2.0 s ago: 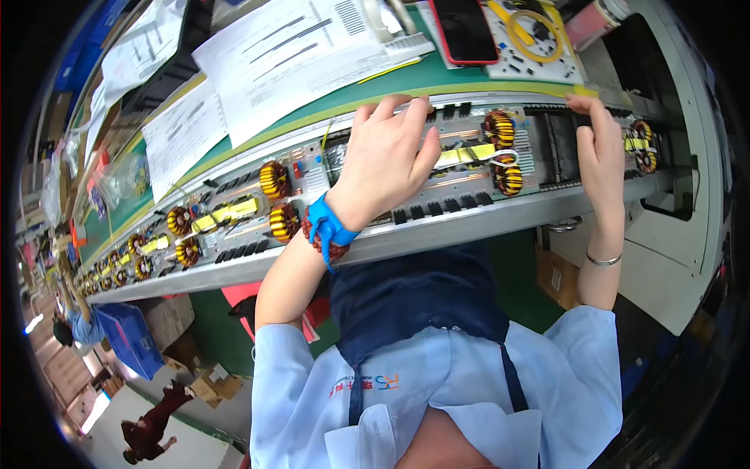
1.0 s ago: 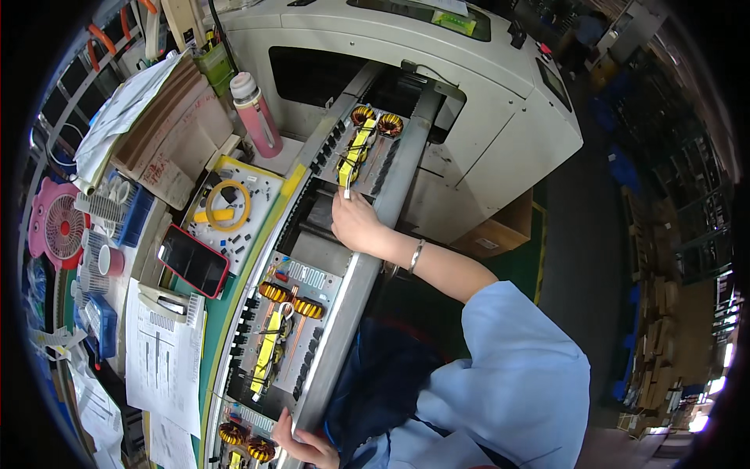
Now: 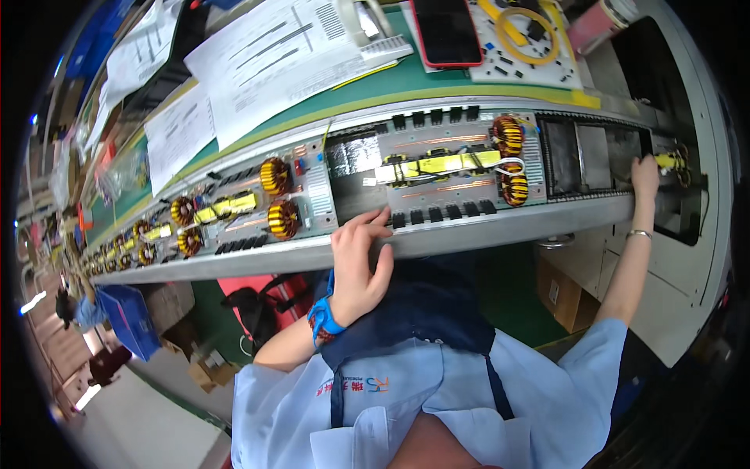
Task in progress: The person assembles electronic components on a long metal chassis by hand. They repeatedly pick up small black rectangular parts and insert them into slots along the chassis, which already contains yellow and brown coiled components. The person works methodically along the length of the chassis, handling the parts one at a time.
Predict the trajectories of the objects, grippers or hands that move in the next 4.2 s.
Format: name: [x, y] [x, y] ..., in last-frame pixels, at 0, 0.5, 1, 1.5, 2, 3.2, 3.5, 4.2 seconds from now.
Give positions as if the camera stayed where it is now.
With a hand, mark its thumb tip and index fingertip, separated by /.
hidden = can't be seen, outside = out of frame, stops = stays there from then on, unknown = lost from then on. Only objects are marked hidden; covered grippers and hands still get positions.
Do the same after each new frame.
circuit board with yellow coils and transformers: [667, 163] [673, 155] [682, 165] hidden hidden hidden hidden hidden
circuit board with yellow coils and transformers: [451, 164] [480, 160] [554, 153] [566, 156] stops
circuit board with yellow coils and transformers: [237, 206] [237, 206] [237, 206] [237, 206] [237, 206] [304, 193] stops
left hand: [386, 249]/[386, 235] [425, 258]/[422, 254] [537, 247]/[523, 239] [415, 267]/[410, 263] [333, 275]/[332, 270] [299, 274]/[293, 261] [325, 277]/[325, 265] [368, 276]/[366, 265]
right hand: [635, 156]/[643, 161] [634, 138]/[639, 129] [550, 106]/[543, 85] [459, 118]/[461, 110] [342, 183]/[353, 180] [470, 131]/[478, 123] [455, 119]/[457, 109] [445, 161]/[423, 139]

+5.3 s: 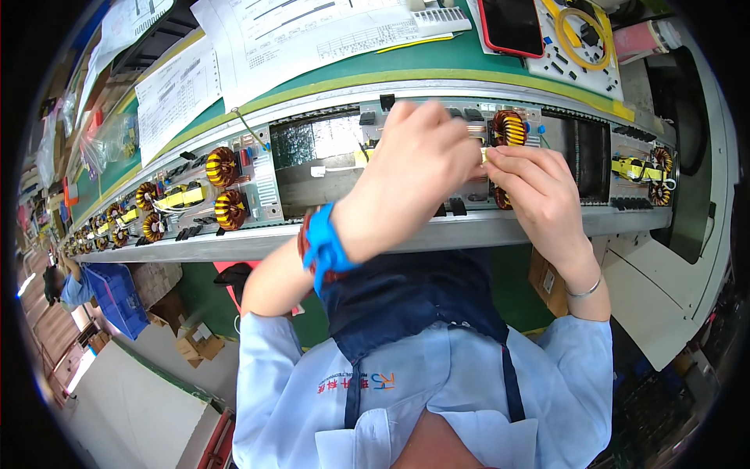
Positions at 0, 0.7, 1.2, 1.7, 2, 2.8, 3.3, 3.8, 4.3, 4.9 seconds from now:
circuit board with yellow coils and transformers: [443, 156] [442, 154] [439, 157] [439, 158] [439, 158] [444, 158] [457, 159] [469, 157] stops
left hand: [466, 173]/[467, 157] [458, 205]/[459, 196] [433, 210]/[436, 196] [431, 203]/[426, 192] [428, 209]/[428, 196] [391, 205]/[384, 197] [476, 209]/[470, 203] [474, 192]/[478, 172] [462, 94]/[460, 91] [390, 122]/[394, 122]
right hand: [500, 188]/[496, 166] [498, 184]/[492, 167] [499, 183]/[494, 165] [466, 199]/[463, 184] [463, 200]/[458, 187] [428, 207]/[425, 200] [515, 200]/[512, 183] [544, 177]/[538, 149] [514, 102]/[495, 90] [549, 127]/[527, 99]

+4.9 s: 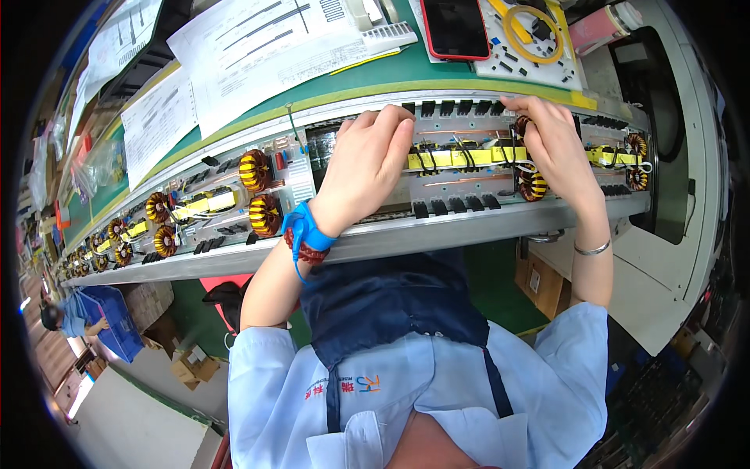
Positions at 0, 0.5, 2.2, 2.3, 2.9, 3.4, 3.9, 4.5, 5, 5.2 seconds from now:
circuit board with yellow coils and transformers: [615, 158] [615, 158] [624, 162] [623, 162] [646, 165] [662, 165] [662, 169] [665, 180] stops
circuit board with yellow coils and transformers: [475, 157] [477, 157] [494, 160] [494, 160] [496, 159] [524, 160] [572, 158] stops
left hand: [407, 129]/[409, 129] [416, 132]/[413, 112] [365, 211]/[377, 187] [370, 217]/[379, 197] [412, 218]/[414, 207] [470, 229]/[467, 221] [545, 244]/[529, 239] [359, 272]/[357, 268] [311, 280]/[307, 277] [285, 277]/[282, 275]
right hand: [536, 127]/[515, 105] [529, 129]/[511, 109] [581, 166]/[597, 111] [582, 166]/[599, 112] [629, 171]/[658, 130] [652, 173]/[679, 140] [628, 137]/[641, 107] [425, 108]/[431, 99] [349, 161]/[365, 151] [345, 130]/[360, 108]

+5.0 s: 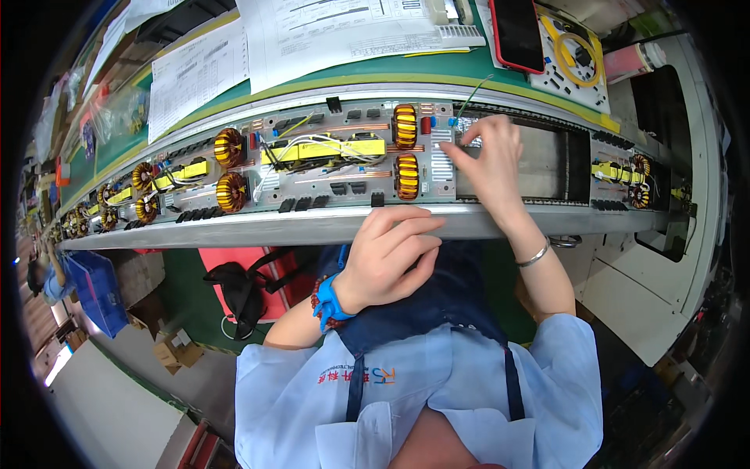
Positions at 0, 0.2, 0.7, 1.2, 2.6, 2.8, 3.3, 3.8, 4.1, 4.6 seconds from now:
circuit board with yellow coils and transformers: [340, 152] [340, 152] [340, 152] [339, 152] [339, 151] [335, 153] [350, 151] [335, 154] [344, 153] [359, 146]
left hand: [427, 248]/[433, 243] [396, 245]/[404, 241] [355, 222]/[359, 204] [318, 244]/[321, 232] [339, 240]/[342, 230] [341, 236]/[344, 226] [338, 239]/[342, 228] [327, 248]/[332, 240] [327, 244]/[331, 237] [324, 249]/[323, 240]
right hand: [453, 144]/[469, 138] [468, 115]/[483, 100] [470, 138]/[462, 107] [420, 217]/[403, 195] [399, 192]/[393, 185] [430, 193]/[418, 185] [411, 194]/[400, 172] [425, 201]/[418, 188] [417, 189]/[412, 180] [416, 176]/[413, 169]

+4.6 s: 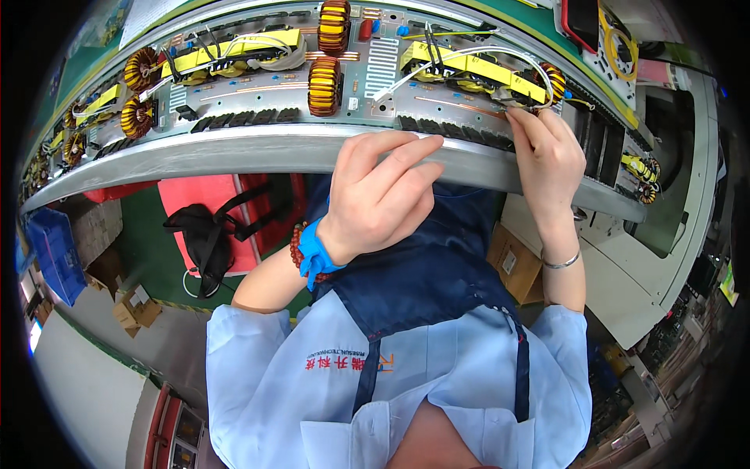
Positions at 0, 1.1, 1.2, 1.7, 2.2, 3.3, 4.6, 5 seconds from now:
circuit board with yellow coils and transformers: [483, 76] [496, 77] [499, 78] [502, 86] [518, 85] [512, 94] [529, 98] [534, 99]
left hand: [414, 179]/[431, 167] [400, 183]/[419, 170] [399, 181]/[418, 169] [410, 180]/[434, 166] [507, 138]/[531, 114] [534, 136]/[540, 118] [495, 138]/[511, 122] [469, 120]/[472, 102]
right hand: [512, 122]/[515, 115] [519, 121]/[515, 110] [522, 123]/[515, 109] [543, 187]/[544, 173] [552, 125]/[555, 86] [554, 141]/[556, 115] [538, 147]/[541, 118] [511, 139]/[514, 107]

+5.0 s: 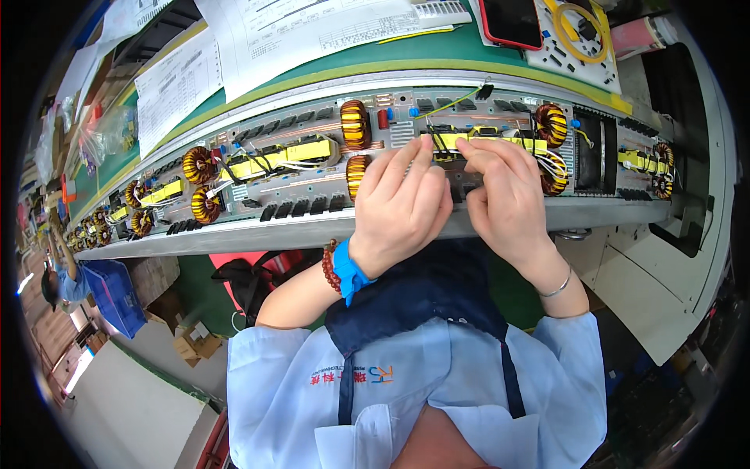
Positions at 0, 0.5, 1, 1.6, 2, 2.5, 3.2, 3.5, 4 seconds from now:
circuit board with yellow coils and transformers: [643, 163] [643, 163] [643, 163] [650, 164] [647, 162] [654, 163] [678, 172] [686, 177] [703, 186]
circuit board with yellow coils and transformers: [492, 147] [493, 147] [511, 143] [500, 146] [504, 145] [513, 145] stops
left hand: [438, 182]/[433, 170] [441, 186]/[442, 172] [484, 87]/[484, 83] [432, 129]/[412, 122] [427, 136]/[401, 139] [442, 94]/[419, 100] [512, 61]/[495, 80] [478, 64]/[474, 60] [443, 101]/[458, 82]
right hand: [479, 186]/[470, 164] [491, 180]/[475, 157] [537, 106]/[525, 97] [621, 183]/[615, 156] [608, 173]/[611, 153] [621, 169]/[624, 153] [656, 170]/[658, 163] [660, 154]/[659, 142] [566, 115]/[551, 93]

